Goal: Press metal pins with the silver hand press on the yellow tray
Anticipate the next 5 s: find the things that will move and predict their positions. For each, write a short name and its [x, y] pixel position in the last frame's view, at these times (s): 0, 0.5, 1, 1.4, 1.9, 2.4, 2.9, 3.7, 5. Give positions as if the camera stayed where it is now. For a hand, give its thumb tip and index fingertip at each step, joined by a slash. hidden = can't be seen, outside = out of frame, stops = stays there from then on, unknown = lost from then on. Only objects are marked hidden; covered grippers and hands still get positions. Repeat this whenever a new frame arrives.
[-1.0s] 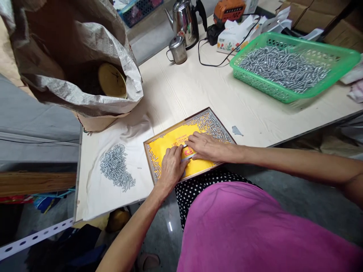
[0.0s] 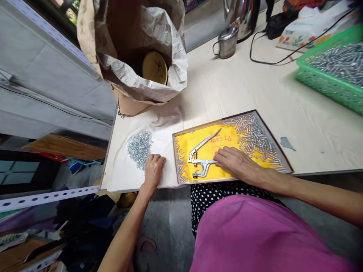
silver hand press: [201, 159] [211, 147] [208, 155] [207, 156] [208, 156] [208, 157] [207, 157] [217, 154] hidden
left hand: [165, 160]/[166, 161] [199, 169]/[198, 173] [197, 166]/[199, 167] [207, 165]/[200, 168] [210, 167]/[202, 171] [211, 168]/[203, 174] [212, 168]/[203, 175] [221, 160]/[221, 146] unknown
right hand: [217, 162]/[218, 164] [230, 150]/[230, 154] [222, 157]/[224, 158] [224, 157]/[222, 159] [225, 158]/[222, 160] [225, 162]/[216, 137] [223, 156]/[215, 135] [226, 158]/[225, 149] unknown

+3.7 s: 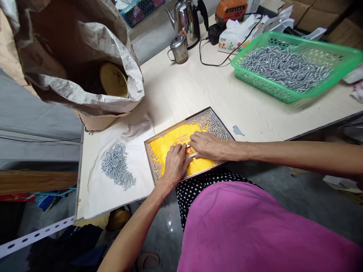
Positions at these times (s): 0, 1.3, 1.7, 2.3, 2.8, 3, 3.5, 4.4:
silver hand press: [187, 153] hidden [175, 155] [177, 151] [180, 156] [179, 159] [176, 156] [181, 150]

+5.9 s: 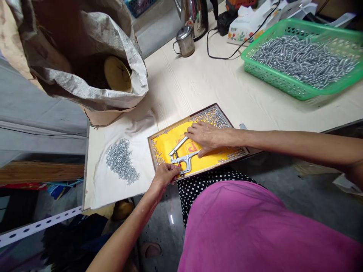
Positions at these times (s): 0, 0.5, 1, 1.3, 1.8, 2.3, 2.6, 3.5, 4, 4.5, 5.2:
silver hand press: [181, 156] [189, 150] [189, 151] [183, 153] [178, 161] [181, 158] [183, 157] [183, 157] [183, 157] [191, 152] [181, 152]
left hand: [183, 168]/[179, 175] [193, 155]/[190, 144] [192, 157]/[193, 153] [183, 160]/[185, 158] [128, 154]/[132, 156] [175, 165]/[172, 167] [183, 165]/[180, 170] [184, 167]/[180, 176] [185, 165]/[180, 162] [191, 159]/[190, 149] [182, 163]/[184, 159]
right hand: [197, 155]/[188, 139] [193, 152]/[190, 146] [192, 148]/[190, 143] [187, 138]/[188, 140] [193, 161]/[193, 163] [197, 157]/[195, 162] [199, 158]/[197, 161] [195, 159]/[185, 138] [195, 157]/[185, 144] [199, 153]/[197, 151] [185, 136]/[186, 137]

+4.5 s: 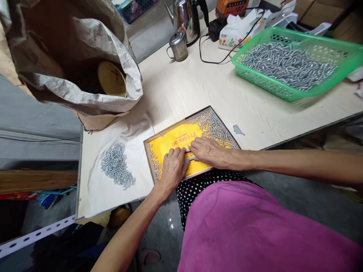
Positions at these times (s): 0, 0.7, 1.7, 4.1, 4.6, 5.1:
silver hand press: [187, 155] [177, 155] [174, 160] hidden [175, 160] [175, 159]
left hand: [187, 162]/[186, 151] [178, 166]/[181, 162] [140, 157]/[141, 156] [178, 170]/[174, 179] stops
right hand: [195, 155]/[193, 153] [181, 139]/[182, 140] [190, 154]/[189, 158] unknown

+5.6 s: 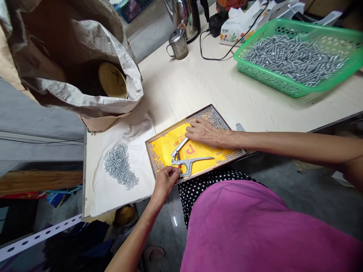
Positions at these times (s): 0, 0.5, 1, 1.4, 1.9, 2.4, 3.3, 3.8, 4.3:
silver hand press: [182, 159] [183, 160] [181, 156] [181, 157] [179, 152] [176, 159] [180, 151] [180, 155] [179, 157]
left hand: [181, 169]/[179, 177] [181, 169]/[179, 178] [185, 156]/[178, 143] [182, 156]/[181, 153] [184, 158]/[185, 157] [131, 155]/[132, 155] [164, 165]/[165, 166] [173, 164]/[171, 166] [178, 166]/[176, 171]
right hand: [191, 137]/[189, 138] [196, 159]/[185, 142] [183, 157]/[175, 144] [185, 149]/[183, 150] [181, 148]/[178, 143] [182, 137]/[183, 139] [192, 150]/[195, 152] [191, 153]/[193, 154] [191, 155]/[192, 157]

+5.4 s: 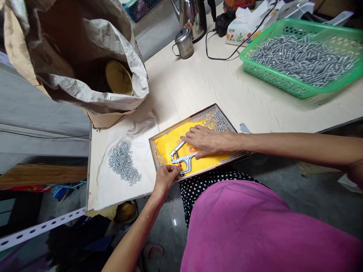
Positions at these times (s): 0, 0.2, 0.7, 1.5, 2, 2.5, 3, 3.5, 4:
silver hand press: [181, 156] [183, 157] [190, 152] [178, 161] [178, 160] [178, 159] [179, 154] stops
left hand: [181, 167]/[179, 175] [186, 162]/[181, 155] [191, 156]/[189, 150] [150, 156]/[154, 152] [130, 151]/[133, 154] [173, 165]/[173, 167] [170, 164]/[170, 167] [181, 162]/[179, 167] [184, 163]/[180, 171]
right hand: [195, 157]/[184, 141] [192, 156]/[181, 144] [195, 150]/[195, 150] [191, 137]/[191, 140] [191, 137]/[191, 140] [188, 149]/[189, 147] [196, 153]/[193, 157] stops

